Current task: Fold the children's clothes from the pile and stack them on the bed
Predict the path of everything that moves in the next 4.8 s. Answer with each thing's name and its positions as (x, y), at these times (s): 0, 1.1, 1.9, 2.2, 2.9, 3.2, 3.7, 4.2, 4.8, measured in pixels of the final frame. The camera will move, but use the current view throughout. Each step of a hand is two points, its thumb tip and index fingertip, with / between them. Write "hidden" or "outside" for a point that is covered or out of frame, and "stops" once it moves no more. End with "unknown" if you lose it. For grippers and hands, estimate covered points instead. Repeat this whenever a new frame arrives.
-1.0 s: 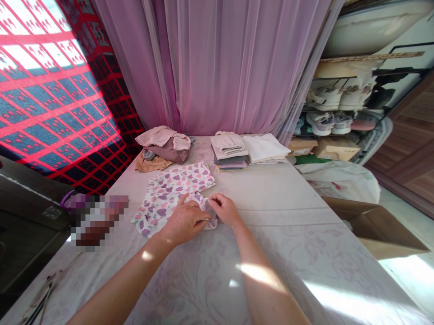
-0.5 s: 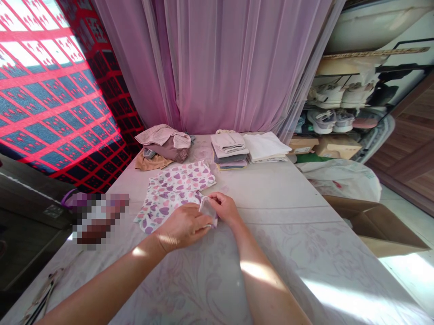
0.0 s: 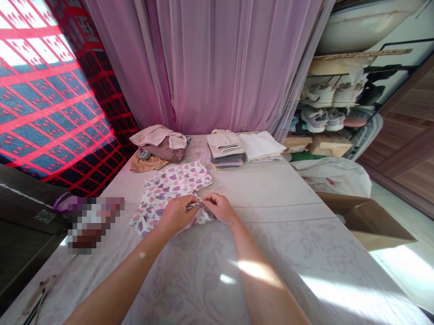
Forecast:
white heart-print children's shorts: (171, 193) (172, 199) (177, 198) (173, 202) (167, 205) (163, 197) (171, 213) (174, 210) (181, 207)
left hand: (196, 207)/(199, 206) (195, 188)/(194, 192) (200, 184)/(199, 183) (201, 190)/(201, 192) (194, 198)/(196, 201) (195, 210)/(194, 201) (182, 192)/(180, 192) (193, 181)/(193, 182) (202, 186)/(203, 189)
right hand: (202, 203)/(201, 204) (206, 201)/(204, 203) (205, 203)/(199, 202) (206, 201)/(199, 200) (203, 201)/(197, 195) (205, 202)/(199, 200) (203, 209)/(198, 209) (203, 204)/(198, 205) (209, 193)/(206, 184)

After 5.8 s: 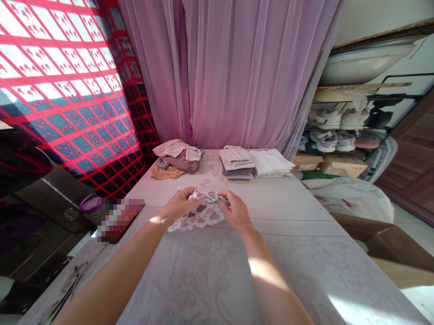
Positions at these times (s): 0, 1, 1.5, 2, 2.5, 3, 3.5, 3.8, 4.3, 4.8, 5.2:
white heart-print children's shorts: (199, 212) (181, 193) (181, 199) (198, 191) (201, 197) (200, 180) (197, 174) (191, 163) (202, 220) (205, 224) (205, 226)
left hand: (207, 196)/(205, 196) (177, 158)/(178, 156) (178, 154)/(179, 153) (180, 153)/(183, 153) (184, 157)/(184, 158) (183, 151)/(183, 150) (178, 137)/(175, 136) (172, 153)/(171, 155) (185, 246)/(192, 240) (181, 197)/(184, 192) (189, 196)/(190, 192)
right hand: (218, 200)/(216, 196) (214, 190)/(214, 181) (213, 190)/(210, 190) (230, 160)/(231, 166) (236, 175)/(236, 168) (231, 154)/(235, 150) (216, 143)/(216, 135) (216, 162)/(215, 159) (241, 235)/(228, 235) (206, 202)/(200, 203) (197, 200)/(197, 204)

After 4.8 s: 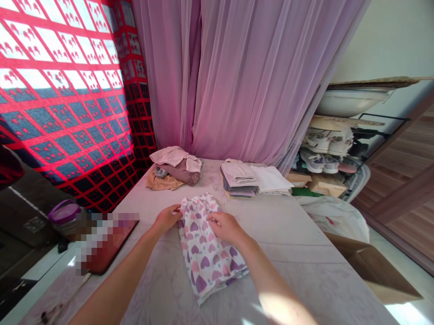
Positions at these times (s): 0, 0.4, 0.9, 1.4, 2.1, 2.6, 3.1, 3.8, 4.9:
white heart-print children's shorts: (209, 246) (208, 249) (207, 249) (209, 246) (212, 244) (205, 248) (207, 251) (202, 246) (204, 236)
left hand: (182, 213)/(184, 207) (190, 213)/(190, 207) (183, 209)/(182, 210) (184, 206)/(182, 214) (183, 208)/(183, 206) (179, 213)/(180, 206) (196, 216)/(203, 208) (188, 231)/(192, 214) (201, 275)/(204, 273)
right hand: (213, 223)/(205, 223) (199, 217)/(199, 222) (197, 215)/(196, 222) (187, 226)/(189, 224) (184, 235)/(180, 234) (194, 211)/(195, 198) (195, 217)/(196, 205) (198, 244)/(196, 224) (221, 283)/(214, 255)

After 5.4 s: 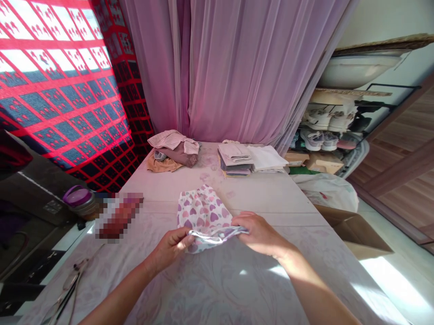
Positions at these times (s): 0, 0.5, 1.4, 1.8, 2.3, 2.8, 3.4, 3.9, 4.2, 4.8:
white heart-print children's shorts: (205, 218) (202, 210) (201, 210) (198, 209) (199, 206) (200, 194) (204, 207) stops
left hand: (194, 237)/(194, 245) (186, 196)/(179, 191) (199, 213)/(193, 198) (194, 227)/(192, 207) (182, 224)/(187, 223) (180, 171)/(178, 174) (186, 204)/(184, 197) (190, 209)/(191, 196) (195, 203)/(197, 194) (190, 216)/(192, 212)
right hand: (242, 231)/(229, 231) (210, 189)/(208, 178) (201, 207)/(199, 194) (201, 205)/(199, 193) (207, 226)/(201, 207) (221, 183)/(219, 181) (222, 211)/(225, 203) (218, 221)/(215, 213) (221, 213)/(216, 211) (217, 219)/(217, 224)

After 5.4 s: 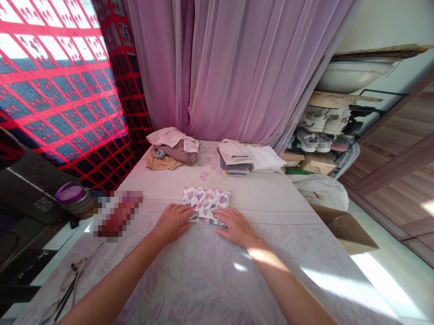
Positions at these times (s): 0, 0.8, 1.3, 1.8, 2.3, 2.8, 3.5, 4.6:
white heart-print children's shorts: (206, 204) (204, 203) (209, 211) (209, 210) (208, 210) (208, 208) (207, 212) (215, 212)
left hand: (189, 223)/(196, 214) (190, 190)/(194, 187) (198, 197)/(195, 192) (203, 192)/(201, 195) (196, 189)/(200, 186) (195, 186)/(195, 185) (200, 194)/(194, 198) (219, 188)/(216, 190)
right hand: (217, 229)/(212, 219) (226, 198)/(219, 192) (226, 196)/(223, 193) (230, 190)/(229, 188) (223, 198)/(221, 190) (230, 197)/(230, 199) (224, 206)/(227, 205) (218, 203)/(215, 187)

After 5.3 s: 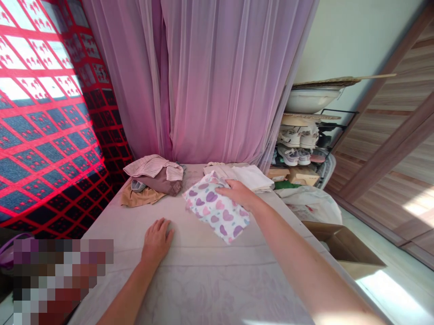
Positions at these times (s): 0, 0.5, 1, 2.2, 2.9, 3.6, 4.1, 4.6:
white heart-print children's shorts: (216, 208) (220, 185) (223, 173) (221, 178) (219, 173) (223, 174) stops
left hand: (170, 229)/(169, 222) (169, 231)/(169, 224) (170, 232)/(169, 224) (170, 232)/(170, 224) (170, 231)/(170, 223) (169, 231)/(169, 221) (172, 276)/(169, 256) (171, 284)/(169, 263)

